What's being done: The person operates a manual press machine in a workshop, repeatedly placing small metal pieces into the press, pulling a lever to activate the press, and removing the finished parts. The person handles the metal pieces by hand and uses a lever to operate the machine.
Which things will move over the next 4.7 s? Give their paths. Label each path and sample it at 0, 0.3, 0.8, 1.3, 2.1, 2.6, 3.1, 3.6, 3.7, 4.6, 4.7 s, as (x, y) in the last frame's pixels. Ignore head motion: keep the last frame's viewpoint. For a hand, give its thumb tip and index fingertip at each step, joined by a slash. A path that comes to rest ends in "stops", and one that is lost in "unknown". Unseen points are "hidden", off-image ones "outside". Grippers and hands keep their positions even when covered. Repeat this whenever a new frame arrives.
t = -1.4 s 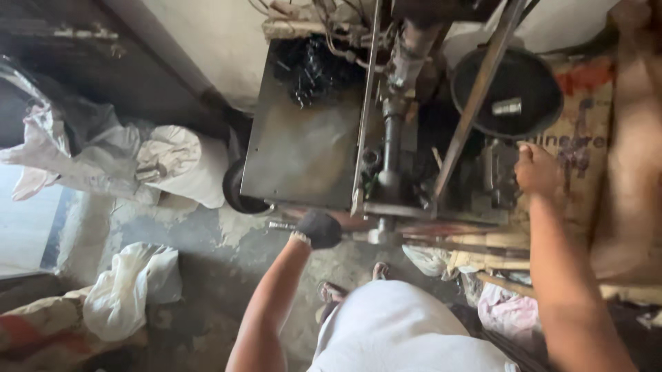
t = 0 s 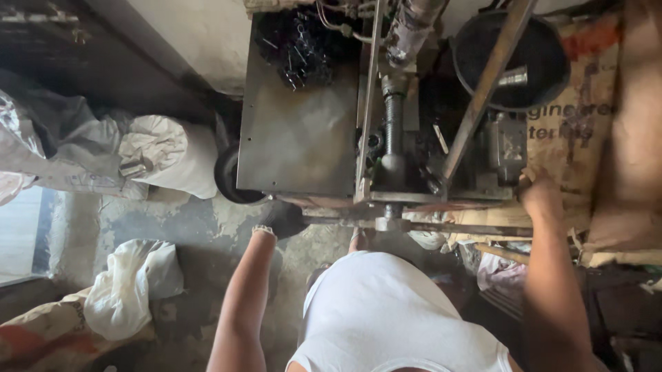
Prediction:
long steel screw handle bar: (403, 225) (402, 236) (405, 239) (415, 227) (447, 254) (433, 246) (431, 235) (457, 249) (460, 256) (447, 260) (447, 260)
left hand: (305, 223)/(295, 223) (303, 223)/(294, 224) (299, 222)/(294, 219) (302, 220)/(296, 219) (313, 224)/(309, 225) (323, 211)/(330, 208) (278, 185)/(285, 177) (285, 189)/(292, 183) (288, 183)/(295, 178) (382, 59)/(365, 46) (377, 62)/(361, 48)
right hand: (523, 176)/(534, 165) (487, 114)/(490, 105) (452, 51)/(457, 45) (598, 140)/(606, 132) (583, 249)/(562, 240) (376, 221)/(372, 219) (354, 230)/(360, 225) (549, 234)/(537, 234) (533, 235)/(528, 229) (373, 150)/(376, 149) (373, 149)/(376, 148)

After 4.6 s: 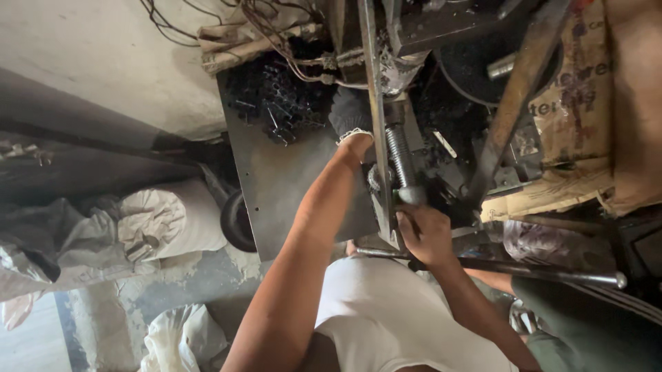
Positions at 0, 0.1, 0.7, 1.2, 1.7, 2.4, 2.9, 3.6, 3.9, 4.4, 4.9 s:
steel mold upper block: hidden hidden (307, 208) (298, 213) (310, 218) (278, 241) (271, 241) (274, 239) (278, 235) (280, 234) (276, 238)
steel mold cavity plate: hidden hidden (320, 210) (315, 214) (331, 222) (312, 214) (312, 214) (312, 214) (312, 214) (312, 214) (312, 220)
black molded plastic piece: hidden hidden hidden hidden hidden hidden (293, 229) (308, 233) (304, 221) (275, 170) (275, 170)
left hand: (371, 102)/(347, 90) (367, 106)/(344, 94) (313, 227)/(288, 203) (316, 228)/(304, 198) (332, 237)/(324, 191) (296, 256)/(268, 214) (282, 263)/(261, 215) (290, 252)/(260, 217) (289, 258)/(263, 213) (292, 253)/(278, 221) (288, 262)/(267, 218)
right hand: (399, 214)/(402, 210) (400, 215)/(403, 211) (401, 219)/(405, 218) (402, 219)/(406, 219) (403, 217)/(407, 215) (345, 249)/(343, 243) (291, 229)/(293, 224) (325, 236)/(323, 233) (333, 220)/(330, 218) (308, 172)/(311, 160) (334, 229)/(311, 200)

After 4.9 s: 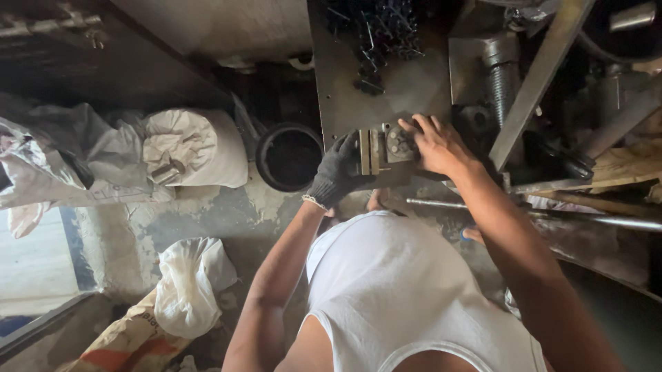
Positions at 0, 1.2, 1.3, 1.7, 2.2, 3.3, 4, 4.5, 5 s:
long steel screw handle bar: (538, 214) (538, 214) (538, 214) (538, 214) (538, 214) (538, 214) (464, 214) (527, 201) (519, 219)
steel mold upper block: (369, 152) (444, 69) (459, 54) (467, 45) (475, 34) (482, 38) (488, 32) stops
steel mold cavity plate: (401, 144) (448, 81) (464, 65) (468, 57) (473, 48) hidden hidden hidden hidden
left hand: (373, 181)/(355, 133) (449, 94)/(428, 76) (464, 78)/(441, 59) (452, 47)/(441, 21) (462, 57)/(445, 40) (463, 63)/(465, 45) (373, 158)/(372, 145) (389, 169)/(395, 154) (424, 229)/(416, 220)
right hand: (419, 157)/(404, 121) (537, 147)/(551, 131) (536, 145)/(554, 129) (530, 146)/(541, 136) (526, 148)/(536, 140) (544, 150)/(548, 141) (532, 206)/(542, 198) (522, 216)/(508, 221) (648, 218)/(625, 217)

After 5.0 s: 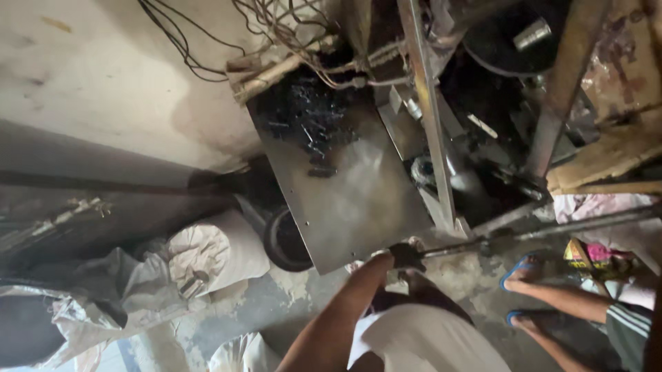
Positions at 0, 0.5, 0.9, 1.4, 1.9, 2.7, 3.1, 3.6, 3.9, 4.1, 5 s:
long steel screw handle bar: (528, 234) (519, 229) (535, 216) (500, 216) (494, 220) (502, 224) stops
left hand: (431, 270)/(424, 260) (392, 272)/(376, 266) (407, 269)/(399, 270) (439, 245)/(428, 250) (435, 249)/(424, 249) (446, 255)/(434, 258) (447, 252)/(435, 257) (448, 251)/(436, 257) (450, 251)/(438, 255) (453, 251)/(438, 256) (455, 251)/(440, 257)
right hand: (658, 205)/(636, 208) (656, 169)/(635, 164) outside/(649, 129) (647, 136)/(647, 127) (570, 111)/(565, 94) (568, 76)/(561, 70) (570, 76)/(563, 70) (577, 73)/(570, 67) stops

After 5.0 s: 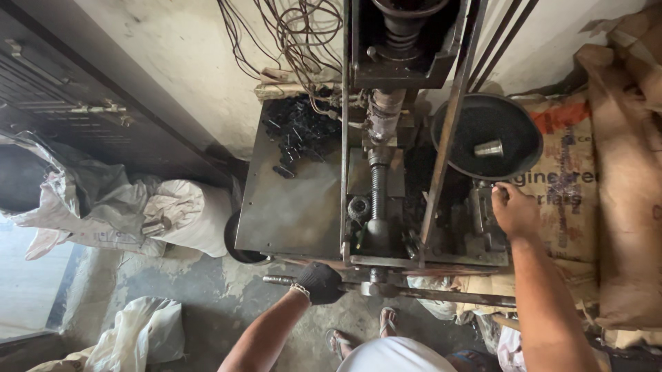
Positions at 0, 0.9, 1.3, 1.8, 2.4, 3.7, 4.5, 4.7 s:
long steel screw handle bar: (393, 291) (400, 291) (400, 293) (392, 299) (397, 291) (393, 288) (383, 287) (368, 286)
left hand: (345, 290)/(331, 290) (342, 288)/(334, 287) (340, 288)/(334, 287) (338, 289)/(340, 282) (314, 284)/(309, 276) (320, 282)/(318, 280) (279, 242)/(286, 235) (285, 244)/(292, 236)
right hand: (495, 189)/(498, 185) (512, 189)/(508, 184) (520, 189)/(515, 184) (510, 249)/(509, 237) (532, 257)/(519, 250) (553, 323)/(538, 319) (335, 272)/(342, 273) (453, 279)/(448, 280)

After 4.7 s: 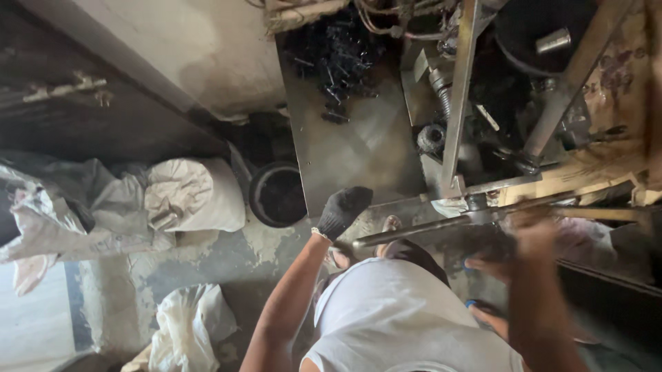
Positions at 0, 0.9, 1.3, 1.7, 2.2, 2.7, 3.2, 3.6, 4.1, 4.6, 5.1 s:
long steel screw handle bar: (465, 219) (531, 226) stops
steel mold upper block: (422, 64) hidden hidden hidden (356, 148) (351, 170) (375, 138) (380, 159) (373, 165) (346, 172) (343, 171)
steel mold cavity plate: hidden hidden hidden hidden (362, 152) (362, 168) (383, 158) (395, 167) (384, 152) stops
black molded plastic piece: hidden hidden hidden hidden hidden hidden hidden hidden hidden (357, 167) (368, 156)
left hand: (366, 202)/(369, 192) (370, 106)/(371, 105) (405, 83)/(395, 69) (418, 70)/(397, 57) (362, 152)/(343, 133) (365, 186)/(345, 138) (388, 136)/(379, 118) (399, 173)/(405, 126) (381, 178)/(377, 133) (349, 193)/(336, 143) (348, 191)/(322, 144)
right hand: (545, 189)/(537, 191) (520, 90)/(522, 87) (448, 63)/(448, 67) (447, 66)/(441, 65) (481, 44)/(478, 46) (495, 97)/(495, 98) (472, 151)/(477, 145) (474, 150)/(478, 146) (474, 149)/(476, 144) (362, 168)/(364, 166) (380, 158)/(377, 155)

